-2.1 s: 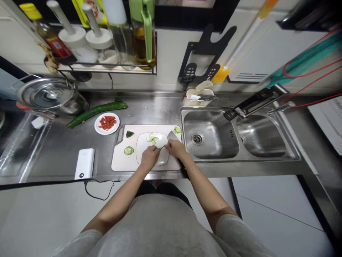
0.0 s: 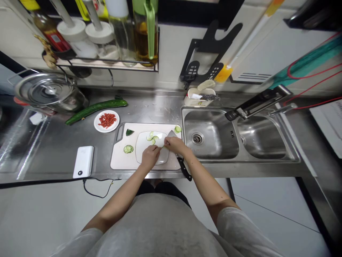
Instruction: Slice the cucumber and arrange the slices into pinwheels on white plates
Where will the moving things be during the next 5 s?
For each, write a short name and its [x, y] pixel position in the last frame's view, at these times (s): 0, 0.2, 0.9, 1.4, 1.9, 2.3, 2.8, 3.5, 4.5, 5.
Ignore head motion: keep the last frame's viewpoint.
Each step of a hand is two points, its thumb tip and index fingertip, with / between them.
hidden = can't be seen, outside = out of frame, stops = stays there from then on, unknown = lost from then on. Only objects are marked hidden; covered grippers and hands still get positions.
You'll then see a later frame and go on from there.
left hand: [159, 150]/[161, 148] [159, 149]/[161, 148] [159, 150]/[161, 148] [134, 150]/[134, 147] [127, 149]/[125, 145] [124, 150]/[124, 146] [125, 150]/[123, 147] [121, 153]/[123, 150] [120, 156]/[123, 146] [122, 154]/[118, 148]
right hand: [166, 144]/[166, 143] [169, 143]/[169, 142] [170, 145]/[171, 146] [170, 145]/[172, 147] [171, 147]/[171, 149] [167, 149]/[168, 151] [138, 162]/[140, 163] [127, 150]/[126, 149] [130, 144]/[129, 144] [132, 145]/[130, 146]

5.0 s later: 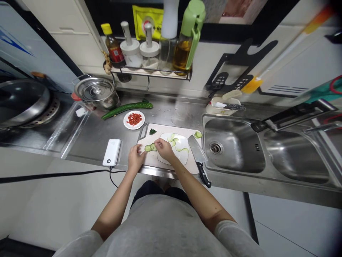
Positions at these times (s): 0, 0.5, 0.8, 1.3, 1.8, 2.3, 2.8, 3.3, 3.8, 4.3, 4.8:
thin cucumber slice: [153, 146] [156, 148] [161, 149] [179, 151] [181, 148] stops
left hand: [146, 150]/[142, 145] [156, 146]/[156, 150] [162, 147]/[160, 150] [181, 150]/[177, 147] [180, 148]/[180, 145] [181, 148]/[181, 145] [181, 148]/[182, 145] [181, 148]/[181, 145] [171, 141]/[171, 139] [148, 150]/[148, 148] [147, 150]/[145, 146]
right hand: [157, 144]/[154, 144] [159, 148]/[157, 149] [165, 150]/[164, 151] [181, 153]/[180, 154] [184, 150]/[182, 151] [185, 154]/[184, 153] [185, 155]/[184, 155] [184, 156]/[183, 155] [188, 156]/[186, 155] [181, 164]/[178, 164] [173, 167]/[171, 167]

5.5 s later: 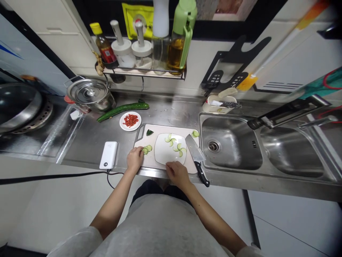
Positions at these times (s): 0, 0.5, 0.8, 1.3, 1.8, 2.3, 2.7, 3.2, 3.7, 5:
thin cucumber slice: [145, 151] [145, 151] [153, 153] [161, 154] [166, 155] [168, 155] [168, 154] [168, 157] [168, 157] [168, 159]
left hand: [142, 151]/[143, 149] [144, 151]/[143, 150] [152, 152]/[150, 151] [158, 149]/[161, 152] [166, 154]/[165, 150] [168, 154]/[166, 149] [169, 156]/[168, 151] [168, 159]/[169, 153] [165, 157]/[167, 153] [167, 156]/[167, 157]
right hand: [167, 166]/[166, 166] [165, 163]/[163, 163] [161, 154]/[159, 150] [165, 151]/[163, 154] [169, 154]/[168, 156] [170, 156]/[170, 157] [171, 158]/[171, 160] [170, 160]/[170, 163] [171, 158]/[171, 159] [170, 163]/[169, 163]

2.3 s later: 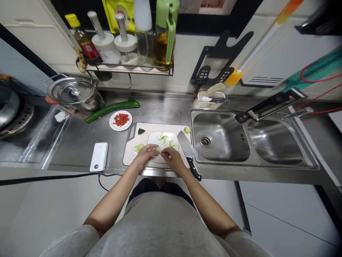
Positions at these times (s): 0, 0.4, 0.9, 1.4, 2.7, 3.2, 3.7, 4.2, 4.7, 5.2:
left hand: [159, 152]/[157, 147] [161, 153]/[160, 148] [160, 156]/[161, 151] [158, 155]/[160, 151] [159, 154]/[159, 154] [159, 154]/[160, 154] [150, 148]/[151, 147] [136, 151]/[134, 148] stops
right hand: [162, 153]/[162, 154] [163, 155]/[163, 157] [162, 157]/[163, 160] [163, 155]/[164, 156] [162, 160]/[162, 161] [163, 158]/[162, 158] [170, 155]/[168, 153] [172, 152]/[170, 150] [170, 155]/[168, 153] [150, 181]/[147, 177]

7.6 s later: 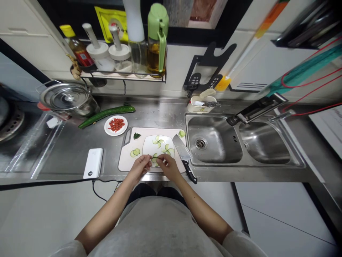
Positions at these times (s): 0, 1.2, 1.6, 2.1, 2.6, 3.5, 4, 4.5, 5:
left hand: [151, 154]/[153, 157] [154, 157]/[151, 147] [154, 160]/[155, 155] stops
right hand: [157, 159]/[157, 161] [157, 157]/[158, 160] [158, 158]/[160, 160] [158, 158]/[161, 159] [159, 158]/[160, 157] [162, 159]/[164, 158] [164, 159]/[165, 158] [162, 156]/[163, 156] [159, 155]/[162, 155]

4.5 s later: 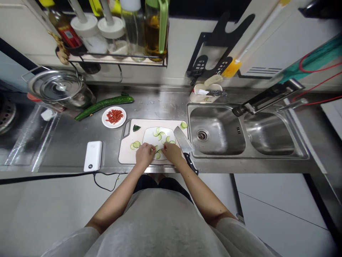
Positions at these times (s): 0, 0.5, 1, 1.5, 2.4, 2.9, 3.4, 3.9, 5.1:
thin cucumber slice: [137, 144] [137, 144] [137, 144] [137, 144] [137, 144] [144, 146] [147, 143] [146, 143] [148, 138]
left hand: [155, 150]/[155, 150] [155, 150]/[154, 149] [130, 147]/[129, 145] [135, 146]/[133, 142] [132, 144]/[134, 143] [144, 145]/[143, 142] [144, 140]/[147, 140] [146, 141]/[144, 135] [147, 140]/[150, 135]
right hand: [163, 149]/[164, 149] [160, 148]/[163, 148] [198, 140]/[198, 138] [194, 143]/[193, 141] [180, 144]/[180, 142] [147, 147]/[147, 145] [149, 142]/[148, 143] [149, 143]/[151, 147] [151, 140]/[152, 143]

